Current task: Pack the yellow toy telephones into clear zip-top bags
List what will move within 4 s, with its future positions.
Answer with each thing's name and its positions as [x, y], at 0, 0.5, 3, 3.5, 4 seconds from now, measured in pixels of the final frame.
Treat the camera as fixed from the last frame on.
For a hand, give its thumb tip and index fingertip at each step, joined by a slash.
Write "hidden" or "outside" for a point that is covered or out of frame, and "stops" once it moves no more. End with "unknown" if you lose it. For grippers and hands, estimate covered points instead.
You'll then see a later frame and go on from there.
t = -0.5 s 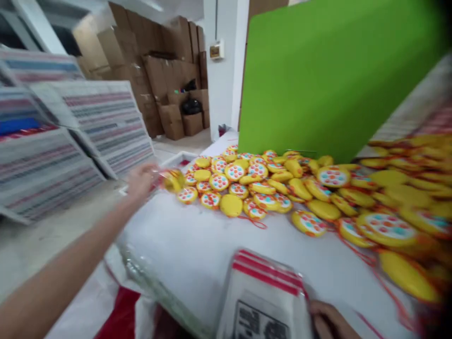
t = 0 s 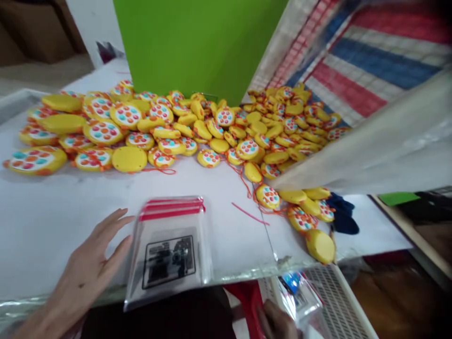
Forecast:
yellow toy telephone with orange cord: [208, 158] [208, 158] [208, 158] [206, 159] [200, 178]
left hand: [132, 239]/[135, 220] [113, 261]/[116, 241] unknown

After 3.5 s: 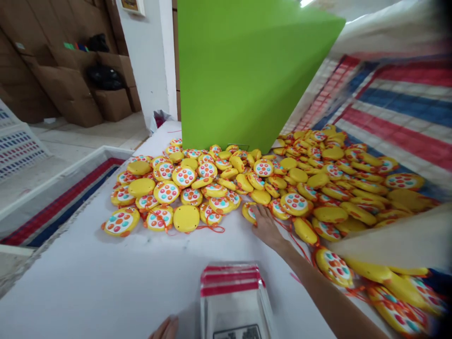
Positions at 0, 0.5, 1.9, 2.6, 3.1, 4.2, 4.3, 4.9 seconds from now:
yellow toy telephone with orange cord: [251, 213] [255, 243] [265, 311] [273, 301] [261, 282] outside stops
clear plastic bag with black label: [234, 311] [234, 311] [234, 311] outside outside outside stops
right hand: [256, 222]/[251, 205] [260, 254]/[260, 241] [268, 322]/[265, 304] [289, 311]/[279, 299] [281, 304]/[269, 278] [258, 301]/[256, 310] [253, 296]/[246, 299] [255, 284]/[249, 286]

